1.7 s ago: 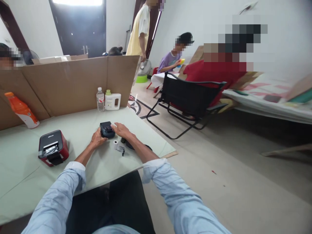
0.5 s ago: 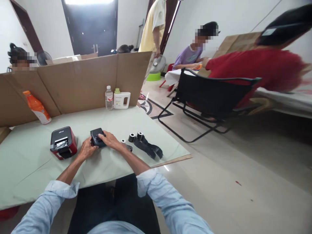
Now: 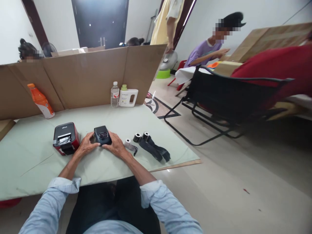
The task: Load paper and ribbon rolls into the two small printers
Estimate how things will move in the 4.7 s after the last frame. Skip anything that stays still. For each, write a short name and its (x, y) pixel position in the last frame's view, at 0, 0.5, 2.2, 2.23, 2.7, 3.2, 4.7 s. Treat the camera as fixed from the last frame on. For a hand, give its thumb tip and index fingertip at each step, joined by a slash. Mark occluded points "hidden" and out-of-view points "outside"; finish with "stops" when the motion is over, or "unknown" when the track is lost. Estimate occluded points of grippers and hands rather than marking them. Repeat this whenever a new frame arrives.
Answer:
left hand: (99, 144)/(96, 133) (100, 146)/(97, 134) (95, 133)/(95, 130) stops

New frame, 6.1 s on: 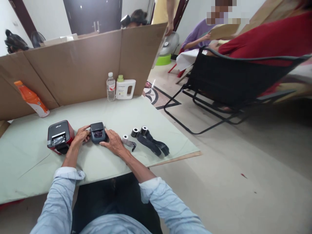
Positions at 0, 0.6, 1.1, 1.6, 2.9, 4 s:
right hand: (100, 142)/(102, 130) (101, 143)/(103, 130) (101, 142)/(103, 130) (100, 142)/(102, 129) (106, 144)/(101, 138) (121, 141)/(124, 130)

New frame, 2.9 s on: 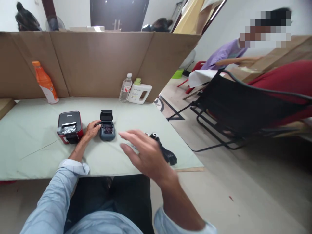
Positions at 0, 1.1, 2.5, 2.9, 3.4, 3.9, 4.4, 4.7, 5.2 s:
white paper roll with dark tail: (135, 139) (135, 139) (123, 137) (130, 137) hidden hidden hidden (136, 137) (136, 137)
small black ribbon roll: (107, 128) (107, 128) (107, 128) (107, 128) (107, 128) (107, 120) (106, 118) (107, 116) (109, 127)
left hand: (100, 125)/(102, 121) (101, 129)/(103, 120) (104, 126)/(105, 122) (103, 127)/(105, 122) (104, 126)/(105, 122) (104, 118)/(104, 118) (104, 120)/(105, 118) (105, 121)/(106, 119) (105, 127)/(109, 124)
right hand: (118, 140)/(113, 133) (128, 141)/(132, 130) (118, 138)/(120, 131) (128, 139)/(126, 132) (122, 133)/(120, 128) (111, 122)/(110, 117) (109, 116)/(108, 118) (110, 113)/(110, 116) (116, 129)/(112, 128)

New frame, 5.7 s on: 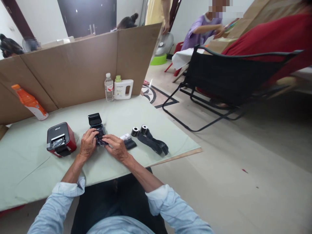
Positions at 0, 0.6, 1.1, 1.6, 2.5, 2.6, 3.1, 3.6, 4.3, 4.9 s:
white paper roll with dark tail: (126, 138) (126, 138) (126, 138) (130, 137) (130, 139) (129, 139) (132, 131) (134, 126) (95, 129) (95, 129)
small black ribbon roll: (100, 138) (106, 153) (117, 145) (123, 142) (124, 141) (124, 141) (119, 139) (124, 140) stops
left hand: (93, 138)/(99, 134) (98, 153)/(105, 150) (111, 142)/(118, 143) (117, 141)/(125, 140) (122, 142)/(127, 139) (122, 142)/(127, 139) (117, 144)/(122, 135) (121, 140)/(124, 131) (92, 131)/(95, 128) (95, 130)/(97, 128)
right hand: (105, 143)/(100, 141) (114, 162)/(106, 161) (127, 142)/(128, 136) (133, 140)/(132, 138) (137, 142)/(129, 138) (135, 139)/(129, 138) (133, 127)/(132, 131) (135, 121)/(136, 126) (98, 130)/(93, 130) (100, 130)/(96, 129)

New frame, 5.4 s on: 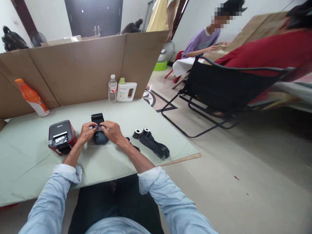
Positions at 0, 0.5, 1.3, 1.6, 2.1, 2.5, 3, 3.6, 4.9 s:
small dark blue-grey printer: (100, 135) (100, 135) (99, 132) (99, 133) (100, 133) (101, 133) (101, 132) (114, 124) (121, 124)
left hand: (98, 129)/(98, 127) (96, 130)/(99, 129) (93, 123)/(90, 115) (92, 123)/(94, 118) (96, 140)/(96, 129) (98, 143)/(96, 130) (99, 144)/(98, 122) (111, 132)/(111, 114) (49, 139)/(53, 138)
right hand: (102, 127)/(97, 126) (101, 128)/(98, 130) (101, 135)/(98, 134) (100, 135)/(98, 135) (99, 140)/(101, 127) (101, 144)/(102, 127) (99, 143)/(102, 124) (99, 139)/(100, 141) (81, 150)/(82, 136)

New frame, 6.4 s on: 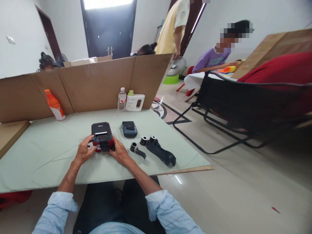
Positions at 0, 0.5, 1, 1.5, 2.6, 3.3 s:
red and black printer: (102, 136) (102, 136) (103, 137) (102, 137) (106, 131) (106, 131)
white roll with long black strip: hidden hidden (103, 139) (103, 139) (101, 123) (155, 123)
left hand: (96, 147)/(95, 136) (97, 146)/(95, 137) (97, 146)/(96, 139) (97, 142)/(96, 136) (103, 129)/(101, 127) (151, 123)/(159, 122)
right hand: (107, 149)/(108, 135) (109, 149)/(109, 136) (108, 148)/(108, 137) (109, 147)/(109, 133) (101, 113)/(107, 118) (192, 135)/(192, 136)

